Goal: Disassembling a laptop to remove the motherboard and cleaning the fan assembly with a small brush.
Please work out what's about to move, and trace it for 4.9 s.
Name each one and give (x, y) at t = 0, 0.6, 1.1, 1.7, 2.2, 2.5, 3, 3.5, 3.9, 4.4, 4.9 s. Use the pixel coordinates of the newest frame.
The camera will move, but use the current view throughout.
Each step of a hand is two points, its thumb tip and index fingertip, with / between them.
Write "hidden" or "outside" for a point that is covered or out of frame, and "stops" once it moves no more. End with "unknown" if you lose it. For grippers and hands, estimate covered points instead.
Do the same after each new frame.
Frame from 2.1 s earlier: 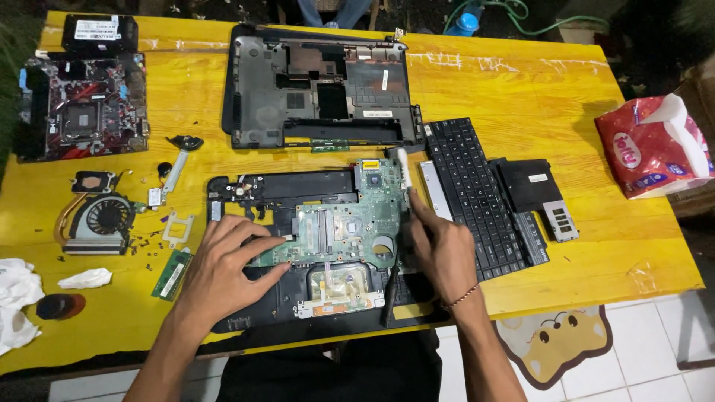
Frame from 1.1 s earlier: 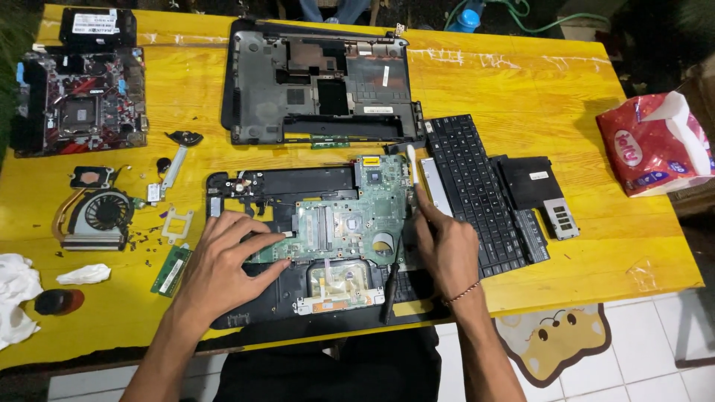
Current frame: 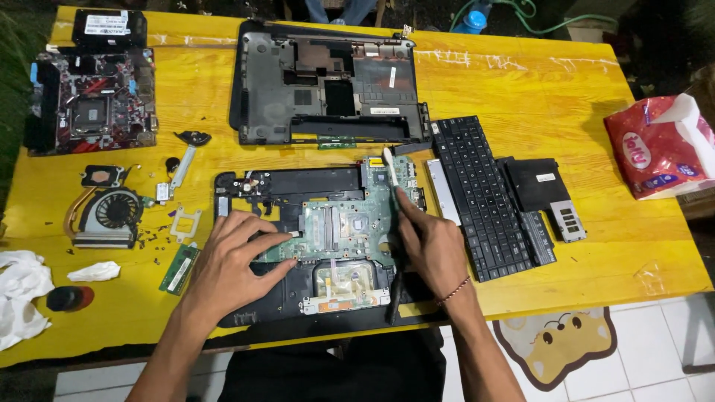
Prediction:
white and blue toothbrush: (395, 182) (379, 187) (377, 189) (380, 212) (405, 216) (403, 216) (411, 214) (413, 214) (432, 215) (423, 235) (419, 247)
right hand: (402, 226)/(393, 197) (390, 228)/(380, 201) (382, 228)/(375, 204) (390, 253)/(381, 227) (407, 257)/(408, 225) (411, 256)/(404, 228) (416, 252)/(409, 226) (419, 256)/(413, 227) (434, 254)/(428, 225) (426, 277)/(429, 246) (424, 292)/(424, 258)

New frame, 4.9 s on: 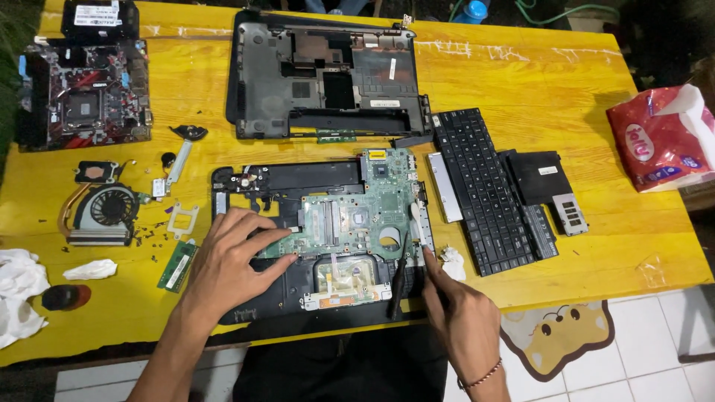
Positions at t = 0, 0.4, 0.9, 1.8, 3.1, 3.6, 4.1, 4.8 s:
white and blue toothbrush: (422, 240) (421, 236) (423, 227) (414, 240) (441, 259) (444, 270) (468, 268) (483, 272)
left hand: (294, 256)/(287, 232) (295, 257)/(289, 231) (295, 254)/(289, 232) (294, 255)/(289, 231) (296, 255)/(290, 229) (295, 255)/(289, 230) (296, 260)/(287, 212) (337, 257)/(343, 175)
right hand: (427, 285)/(426, 251) (423, 282)/(425, 245) (424, 269)/(426, 238) (419, 289)/(421, 252) (447, 307)/(448, 275) (451, 315)/(451, 281) (453, 287)/(480, 263) (388, 301)/(410, 275)

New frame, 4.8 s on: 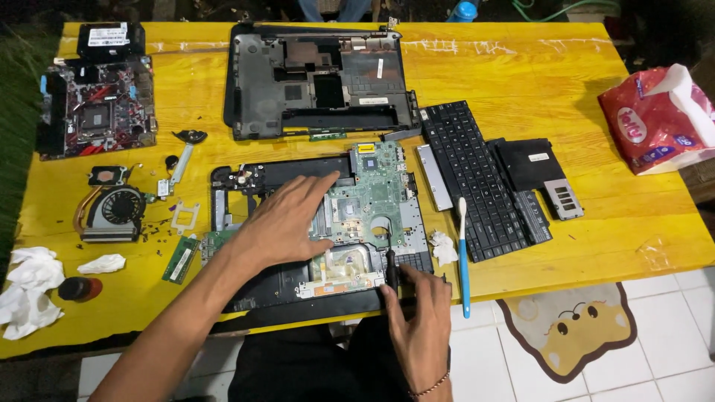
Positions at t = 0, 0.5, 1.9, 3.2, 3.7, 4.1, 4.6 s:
white and blue toothbrush: (464, 257) (464, 257) (464, 257) (445, 235) (438, 238) (443, 245) (455, 239)
green laptop motherboard: (347, 210) (352, 207) (339, 218) (318, 211) stops
black screwdriver: (391, 267) (417, 264) (454, 258) (463, 259) (460, 265) (491, 266) (497, 273)
left hand: (333, 251)/(335, 173) (329, 251)/(335, 169) (294, 237)/(353, 224) (279, 230)/(334, 213) stops
right hand: (382, 291)/(403, 265) (422, 283)/(433, 263) (446, 268)/(455, 238) (452, 258)/(463, 249) (452, 266)/(464, 242) (472, 263)/(490, 254) (482, 265)/(495, 260)

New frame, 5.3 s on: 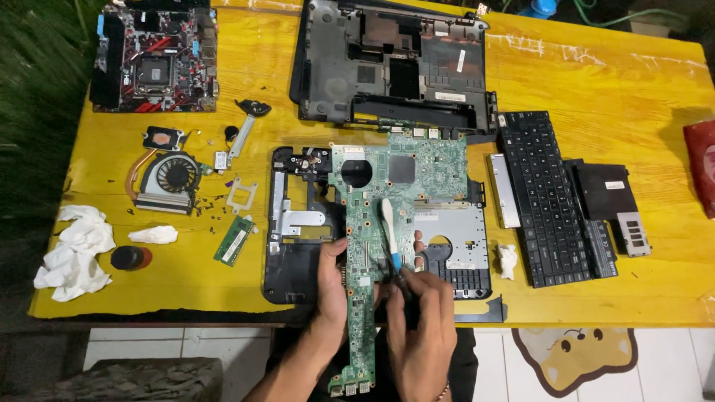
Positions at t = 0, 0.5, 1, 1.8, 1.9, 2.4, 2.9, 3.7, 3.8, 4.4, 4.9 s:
white and blue toothbrush: (394, 254) (392, 256) (397, 254) (390, 252) (388, 256) (368, 260) (363, 256) (375, 296) (377, 311) (387, 296) (394, 297)
black screwdriver: (404, 290) (398, 291) (404, 289) (399, 287) (397, 293) (381, 302) (374, 296) (384, 331) (387, 346) (401, 338) (406, 336)
left hand: (347, 242)/(406, 226) (342, 242)/(407, 232) (343, 242)/(407, 231) (342, 239)/(405, 225) (343, 240)/(408, 229) (344, 239)/(408, 232) (339, 245)/(351, 260) (330, 267)/(361, 237) (340, 238)/(396, 216) (335, 256)/(342, 245) (343, 239)/(401, 219)
right hand: (396, 291)/(405, 275) (392, 295)/(400, 280) (396, 291)/(402, 283) (391, 289)/(398, 275) (390, 295)/(394, 277) (370, 302)/(376, 282) (365, 295)/(372, 274) (382, 335)/(381, 318) (385, 347)/(380, 334) (391, 336)/(393, 320) (399, 334)/(401, 314)

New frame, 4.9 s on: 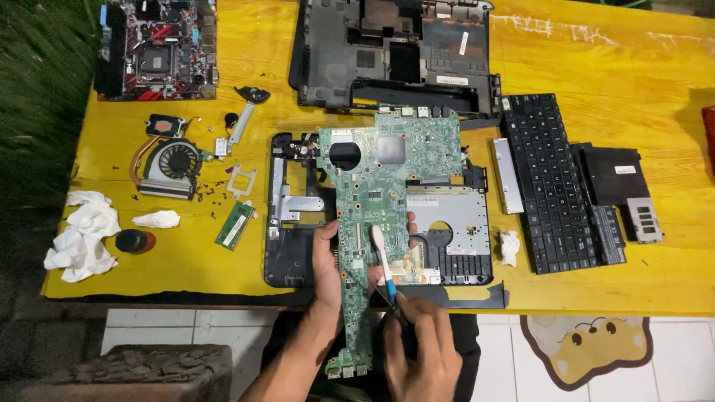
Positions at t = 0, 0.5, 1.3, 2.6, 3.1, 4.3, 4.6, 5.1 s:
white and blue toothbrush: (389, 280) (383, 290) (517, 251) (523, 234) stops
green laptop motherboard: (372, 199) (370, 198) (366, 197) (349, 214) (347, 216) stops
black screwdriver: (401, 319) (394, 329) (532, 289) (494, 296) (456, 281) (445, 293) (439, 298) (443, 287)
left hand: (339, 223)/(397, 204) (338, 222)/(397, 204) (335, 230)/(384, 200) (360, 270)/(336, 284) (367, 261)/(366, 194) (357, 267)/(343, 278) (357, 270)/(343, 281) (365, 264)/(365, 197)
right hand: (394, 318)/(397, 298) (386, 328)/(390, 309) (523, 275)/(534, 272) (488, 291)/(489, 283) (462, 300)/(461, 283) (424, 278)/(425, 277) (415, 285)/(418, 282) (417, 275)/(415, 271)

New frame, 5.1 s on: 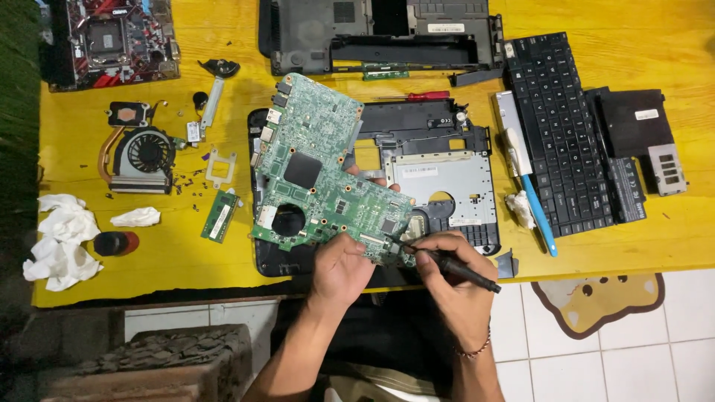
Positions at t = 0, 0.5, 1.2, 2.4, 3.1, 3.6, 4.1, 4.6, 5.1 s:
green laptop motherboard: (338, 200) (338, 200) (338, 191) (334, 97) (338, 185) (329, 190) (329, 190) (329, 189) (333, 203)
black screwdriver: (448, 265) (447, 261) (462, 262) (450, 134) (452, 185) (433, 195) (428, 202) (424, 199) (430, 191)
left hand: (362, 246)/(356, 173) (365, 246)/(356, 173) (360, 236)/(339, 245) (383, 130)/(377, 134) (374, 260)/(386, 232) (352, 259)/(359, 241) (351, 255)/(366, 236) (363, 257)/(371, 245) (370, 181)/(369, 175)
right hand: (419, 253)/(417, 250) (417, 252)/(414, 248) (434, 247)/(433, 242) (422, 114)/(423, 116) (427, 174)/(434, 178) (412, 181)/(419, 186) (405, 182)/(422, 193) (407, 184)/(420, 190) (414, 176)/(421, 176)

